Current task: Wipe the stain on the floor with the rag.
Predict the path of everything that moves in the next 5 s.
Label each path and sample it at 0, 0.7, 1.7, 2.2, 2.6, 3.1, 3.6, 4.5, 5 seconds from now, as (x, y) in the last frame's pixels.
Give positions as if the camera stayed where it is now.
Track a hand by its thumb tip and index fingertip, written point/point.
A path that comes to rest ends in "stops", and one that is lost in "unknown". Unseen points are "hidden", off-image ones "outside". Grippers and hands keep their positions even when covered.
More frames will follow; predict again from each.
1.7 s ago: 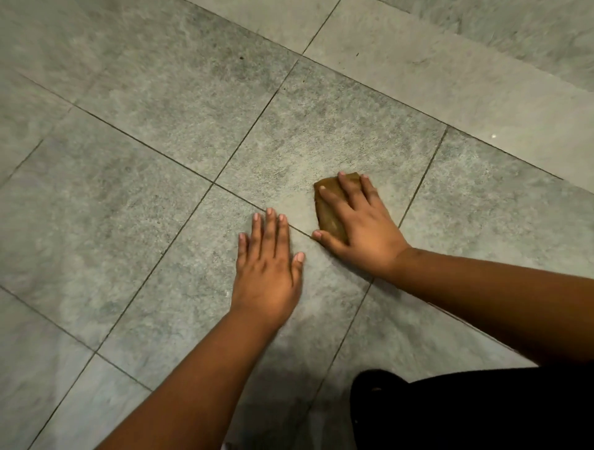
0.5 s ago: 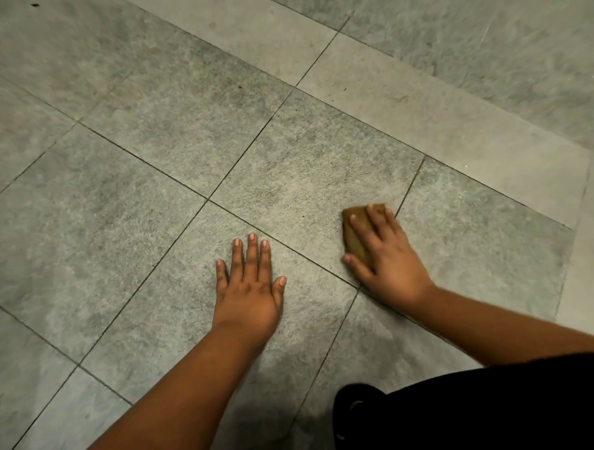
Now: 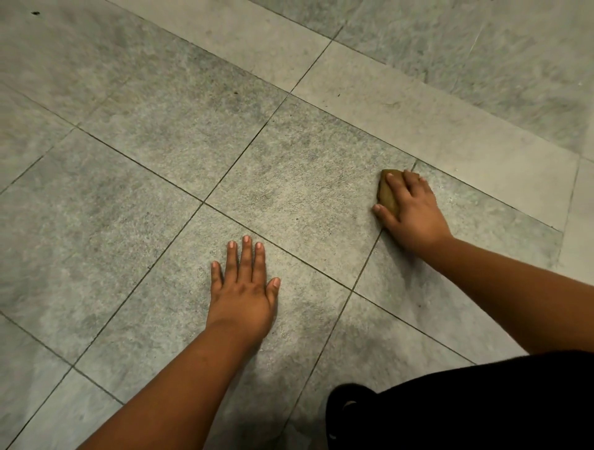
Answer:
folded brown rag: (394, 195) (412, 202) (366, 244) (351, 199) (303, 319) (308, 325) (274, 341) (239, 352) (253, 376)
left hand: (272, 275)/(254, 239) (272, 275)/(254, 240) (273, 273)/(254, 239) (276, 278)/(256, 241) (257, 287)/(236, 255) (276, 312)/(251, 274) (273, 330)/(238, 293) (265, 363)/(237, 326) (273, 400)/(255, 349)
right hand: (376, 204)/(392, 173) (395, 211)/(411, 181) (349, 264)/(358, 223) (335, 216)/(346, 178) (291, 364)/(284, 309) (307, 317)/(310, 272) (276, 330)/(272, 312) (306, 294)/(306, 252) (307, 293)/(307, 251)

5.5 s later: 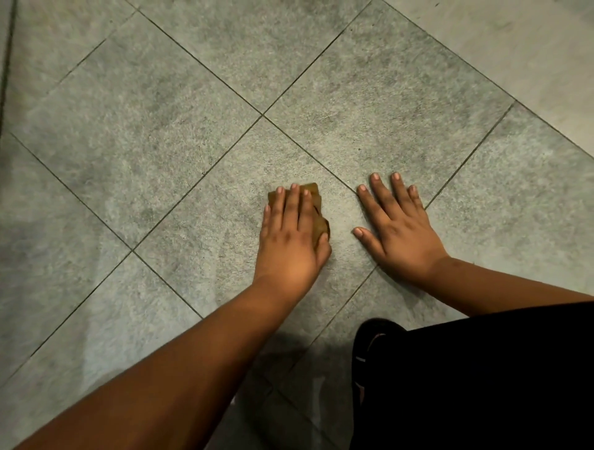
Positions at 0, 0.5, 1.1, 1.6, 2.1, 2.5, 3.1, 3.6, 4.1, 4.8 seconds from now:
folded brown rag: (301, 215) (332, 206) (326, 258) (264, 197) (230, 289) (170, 231) (157, 236) (163, 274) (128, 238) (133, 277)
left hand: (325, 233)/(303, 193) (356, 224)/(337, 184) (342, 284)/(332, 241) (284, 211)/(264, 173) (253, 310)/(235, 272) (193, 236)/(168, 207) (178, 237)/(153, 206) (182, 289)/(166, 252) (146, 247)/(128, 211) (156, 284)/(128, 248)
right hand: (357, 226)/(362, 185) (385, 213)/(391, 179) (378, 218)/(388, 185) (348, 183)/(357, 124) (236, 181)/(237, 137) (229, 189)/(239, 148) stops

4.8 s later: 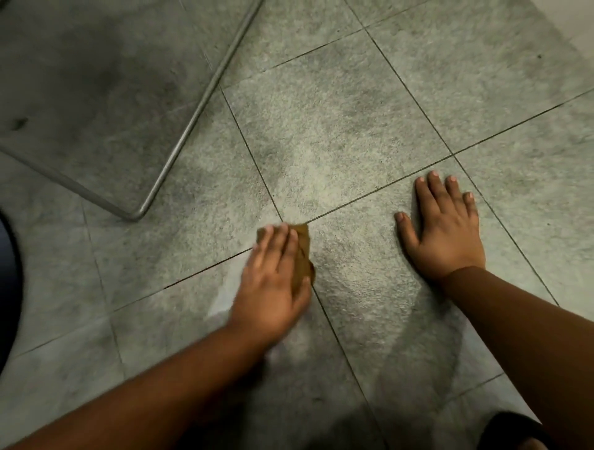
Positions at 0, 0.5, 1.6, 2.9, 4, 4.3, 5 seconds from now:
folded brown rag: (288, 258) (313, 323) (298, 240) (278, 254) (334, 223) (351, 209) (403, 201)
left hand: (308, 273)/(291, 229) (310, 279)/(305, 244) (282, 207)/(274, 221) (213, 244)/(199, 221) (262, 246)/(245, 215) (271, 249)/(253, 216) (350, 225)/(317, 185)
right hand: (401, 213)/(423, 177) (389, 214)/(404, 184) (311, 221)/(306, 228) (278, 278)/(262, 246) (328, 247)/(326, 211) (353, 231)/(345, 199) (372, 196)/(396, 164)

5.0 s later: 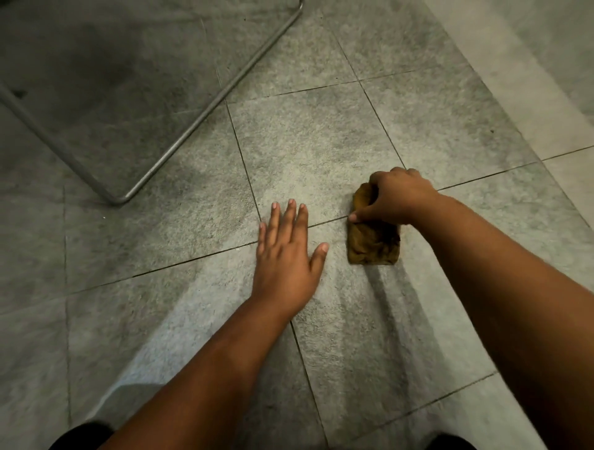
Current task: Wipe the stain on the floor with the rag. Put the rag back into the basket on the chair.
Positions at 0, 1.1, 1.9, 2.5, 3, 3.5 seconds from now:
folded brown rag: (374, 227) (456, 120) hidden hidden hidden hidden
left hand: (326, 238)/(301, 199) (435, 108)/(434, 112) unknown
right hand: (348, 218)/(372, 195) (495, 115)/(497, 111) unknown

